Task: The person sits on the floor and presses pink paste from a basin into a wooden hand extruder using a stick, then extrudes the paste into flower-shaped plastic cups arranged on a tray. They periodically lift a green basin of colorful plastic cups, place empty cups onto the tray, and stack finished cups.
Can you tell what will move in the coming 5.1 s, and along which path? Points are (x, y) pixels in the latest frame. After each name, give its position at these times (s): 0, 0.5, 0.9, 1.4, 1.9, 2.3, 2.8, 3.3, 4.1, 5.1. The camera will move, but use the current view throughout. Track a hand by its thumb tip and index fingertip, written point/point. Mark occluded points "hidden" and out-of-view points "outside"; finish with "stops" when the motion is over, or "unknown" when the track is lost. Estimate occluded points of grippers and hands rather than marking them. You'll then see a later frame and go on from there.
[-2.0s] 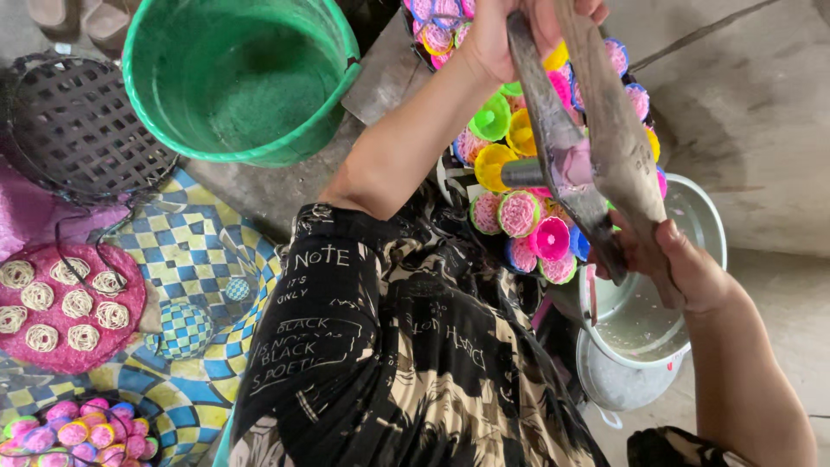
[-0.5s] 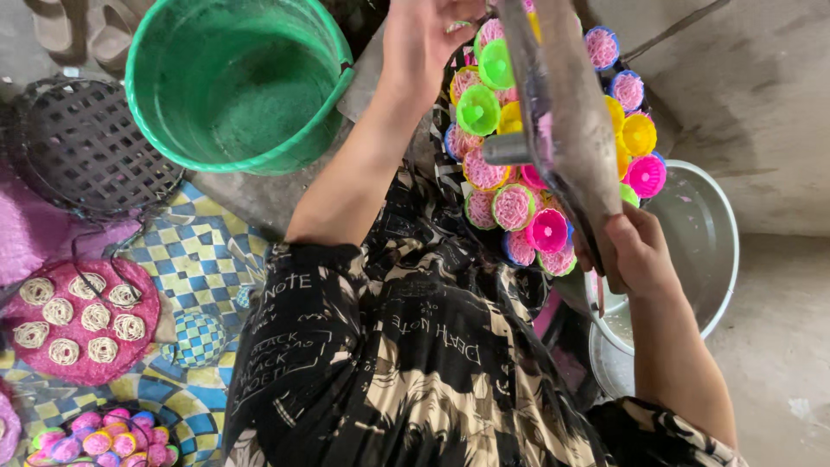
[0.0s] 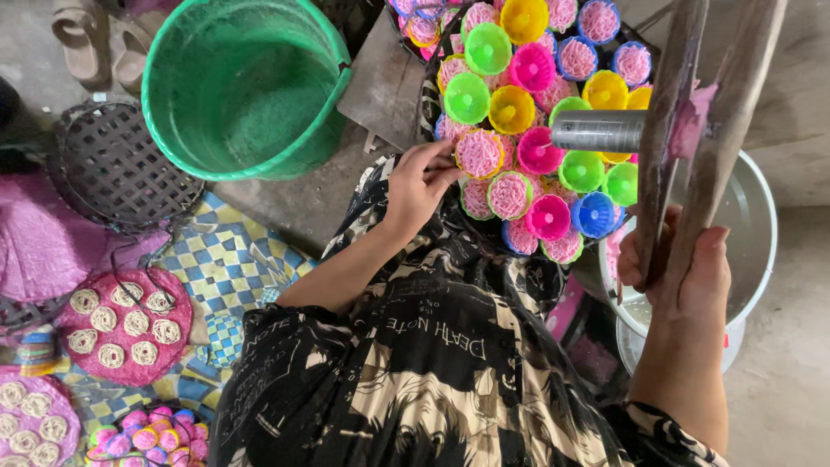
dark wooden extruder half with metal barrel: (659, 132) (644, 179) (630, 183) (618, 175) (592, 138) (571, 138) (573, 129) (581, 127) (588, 134) (625, 274)
wooden extruder half with white plunger: (721, 130) (696, 180) (679, 185) (666, 175) (633, 130) (597, 133) (601, 123) (618, 126) (622, 136) (714, 318)
left hand: (457, 171)/(448, 141) (455, 174)/(449, 143) (460, 172)/(456, 143) (472, 141)/(463, 94) unknown
right hand: (733, 235)/(648, 215) (704, 279)/(640, 249) (691, 281)/(622, 253) (690, 259)/(603, 241) (673, 189)/(631, 217) (632, 194)/(612, 220) (630, 190)/(616, 195) (633, 200)/(611, 212) (622, 207)/(599, 215) (708, 302)/(767, 289)

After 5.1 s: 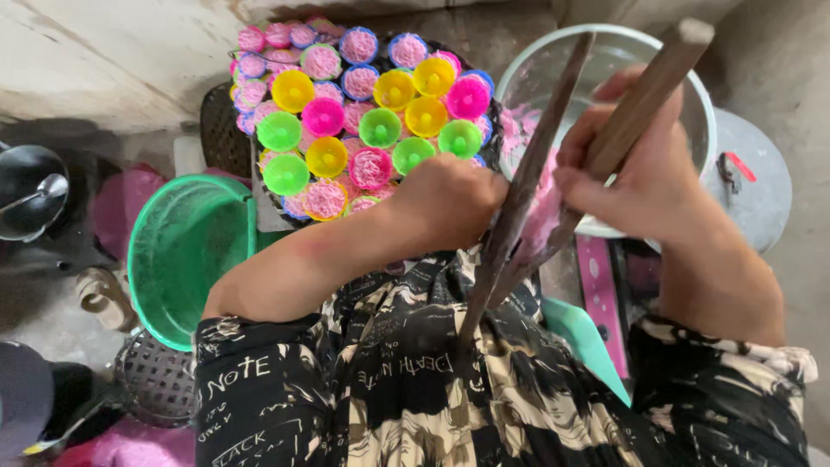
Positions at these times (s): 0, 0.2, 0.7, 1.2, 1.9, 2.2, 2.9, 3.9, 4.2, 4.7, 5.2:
dark wooden extruder half with metal barrel: (519, 201) (467, 165) (480, 103) (516, 149) (533, 156) (540, 155) (531, 151) (538, 144) (539, 112) (598, 63) (577, 59)
wooden extruder half with white plunger: (577, 192) (682, 208) (596, 102) (560, 130) (570, 113) (577, 113) (568, 107) (573, 106) (568, 94) (567, 104) (546, 122)
flat wooden-handled paste stick: (568, 199) (568, 199) (568, 199) (650, 172) (608, 210) (573, 202) (582, 205) (579, 200) (665, 167) (817, 34) outside
left hand: (486, 209)/(479, 203) (462, 179)/(456, 163) (533, 100)/(534, 80) (526, 146)/(527, 118) (537, 145)/(552, 123) (543, 149)/(559, 123) (535, 144)/(549, 117) (547, 144)/(549, 107) (543, 116)/(545, 82) (588, 79)/(594, 45) (564, 64)/(561, 48)
right hand: (565, 181)/(593, 133) (743, 140)/(755, 120) (551, 169)/(564, 152) (640, 187)/(639, 187) (595, 217)/(592, 217) (556, 208)/(557, 209) (572, 213)/(571, 215) (566, 207)/(564, 205) (672, 180)/(655, 178) (768, 64)/(770, 35) (753, 75)/(745, 58)

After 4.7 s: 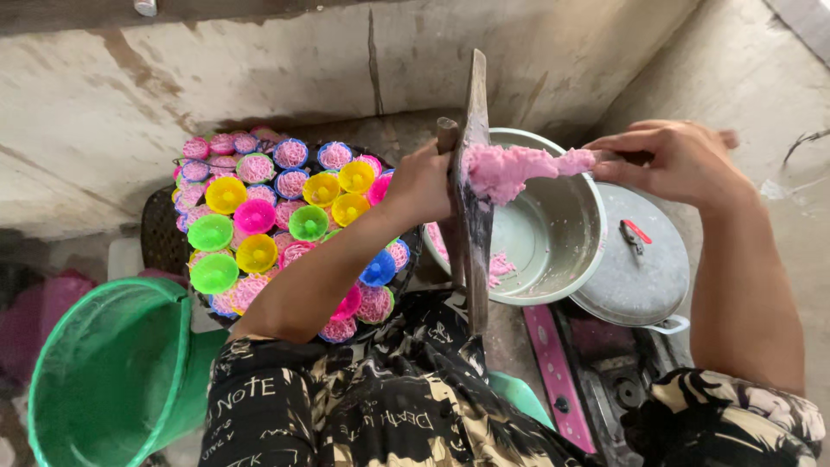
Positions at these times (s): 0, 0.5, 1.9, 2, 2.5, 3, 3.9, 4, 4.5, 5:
dark wooden extruder half with metal barrel: (475, 175) (463, 170) (472, 172) (477, 176) (469, 165) (476, 162) (455, 160) (464, 165) (309, 132) (171, 236)
wooden extruder half with white plunger: (456, 208) (448, 220) (454, 224) (458, 226) (454, 221) (460, 218) (471, 230) (476, 242) (404, 216) (347, 207)
flat wooden-handled paste stick: (603, 160) (603, 185) (649, 182) (640, 186) (638, 205) (586, 203) (547, 212) (558, 195) (521, 248) hidden
left hand: (469, 188)/(469, 162) (452, 175)/(450, 162) (456, 183)/(451, 174) (465, 189)/(460, 175) (459, 184)/(455, 171) (456, 176)/(458, 159) (449, 171)/(446, 162) (454, 177)/(453, 165) (356, 165)/(358, 131) (204, 252)/(187, 188)
right hand: (594, 174)/(591, 153) (574, 188)/(564, 176) (598, 183)/(628, 175) (577, 189)/(599, 180) (603, 205)/(620, 202) (572, 211)/(592, 201) (538, 222)/(551, 212) (544, 210)/(558, 202) (520, 238)/(531, 226) (339, 225)/(333, 176)

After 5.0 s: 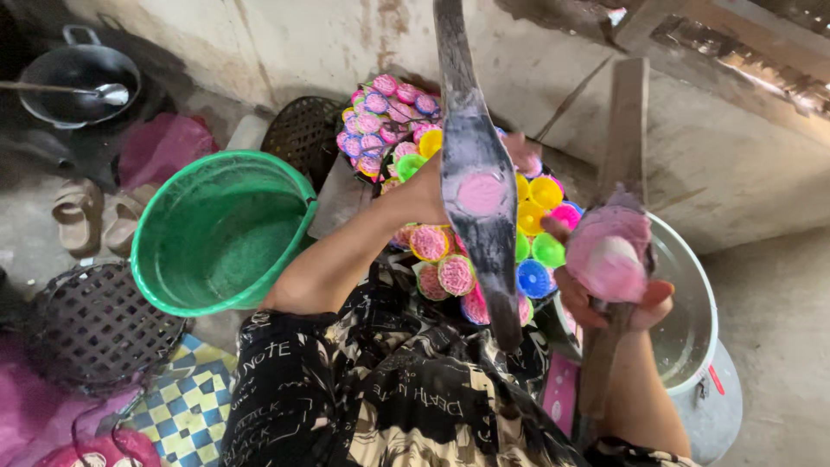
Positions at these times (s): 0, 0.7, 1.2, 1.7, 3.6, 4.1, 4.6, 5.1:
dark wooden extruder half with metal barrel: (479, 193) (495, 217) (518, 251) (532, 221) (556, 248) (547, 235) (543, 238) (573, 241)
wooden extruder half with white plunger: (612, 246) (562, 209) (621, 244) (589, 205) (599, 234) (582, 223) (570, 230) (605, 235)
left hand: (499, 220)/(517, 167) (490, 223)/(497, 196) (505, 185)/(565, 93) unknown
right hand: (620, 263)/(594, 211) (518, 267)/(590, 191) (663, 333)/(544, 288) (641, 276)/(563, 263) (649, 277)/(610, 297) (620, 271)/(612, 304) (605, 278)/(599, 299) (630, 298)/(600, 305)

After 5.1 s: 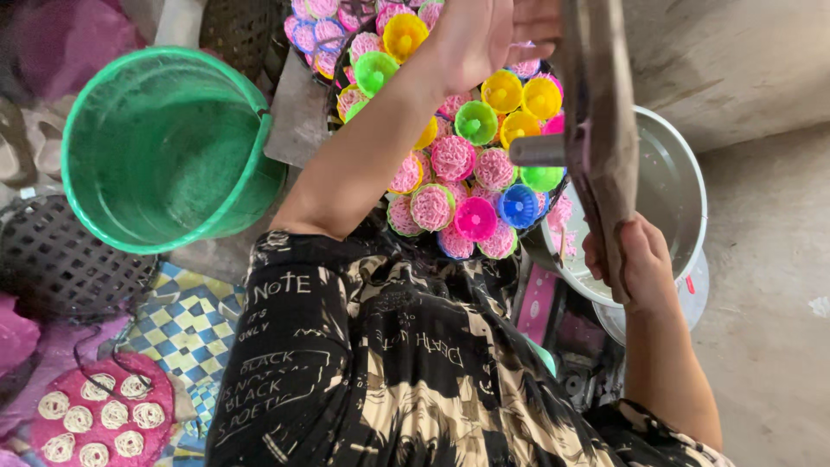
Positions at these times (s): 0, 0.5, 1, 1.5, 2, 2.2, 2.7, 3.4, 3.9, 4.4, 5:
dark wooden extruder half with metal barrel: (575, 150) (626, 193) (568, 208) (549, 139) (552, 203) (603, 221) (614, 241) (611, 239) (605, 243) (598, 242) (654, 180)
wooden extruder half with white plunger: (612, 143) (679, 212) (768, 374) (656, 213) (598, 207) (649, 210) (660, 213) (656, 214) (649, 219) (640, 217) (614, 212)
flat wooden-handled paste stick: (563, 243) (563, 243) (563, 243) (563, 243) (573, 260) (538, 231) (572, 237) (549, 214) (539, 222) (558, 221) (768, 254)
left hand: outside/(566, 10) (612, 192)/(607, 177) (558, 217)/(563, 198) (596, 134)/(612, 124) (564, 137)/(577, 157) (629, 170)/(623, 176) (615, 253)/(646, 205) (618, 245)/(641, 204) (610, 243)/(632, 203) (601, 234)/(625, 200) (647, 192)/(649, 168)
right hand: (631, 216)/(596, 223) (687, 170)/(736, 142) (784, 337)/(792, 314) (615, 234)/(615, 216) (572, 261)/(567, 259) (534, 231)/(530, 235) (570, 229)/(563, 238) (546, 208)/(538, 221) (535, 213)/(541, 229) (560, 219)/(552, 223) (753, 284)/(734, 267)

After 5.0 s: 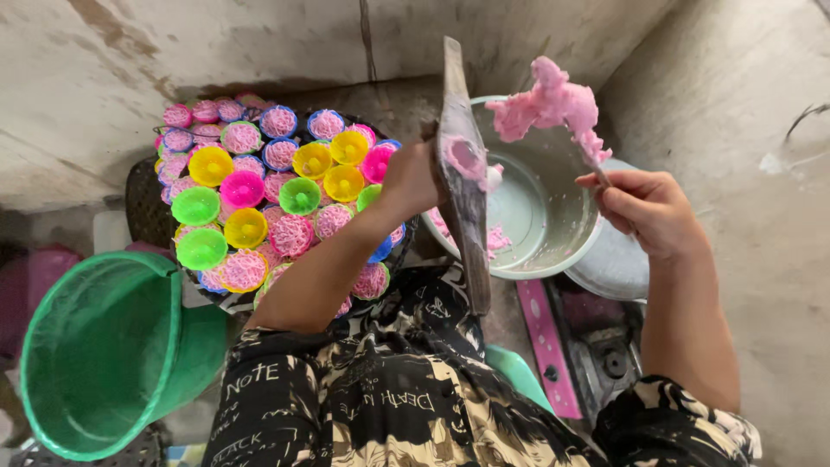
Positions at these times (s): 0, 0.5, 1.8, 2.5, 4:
dark wooden extruder half with metal barrel: (463, 157) (484, 186) (482, 183) (487, 190) (461, 151)
wooden extruder half with white plunger: (451, 201) (450, 219) (451, 236) (449, 241) (463, 225)
flat wooden-handled paste stick: (594, 163) (623, 184) (567, 217) (573, 215) (609, 166)
left hand: (463, 170)/(454, 150) (476, 202)/(473, 173) (472, 194)/(467, 172) (477, 194)/(469, 176) (459, 172)/(454, 161)
right hand: (603, 196)/(582, 189) (614, 197)/(610, 173) (552, 216)/(548, 207) (550, 214)/(553, 202) (599, 188)/(614, 176)

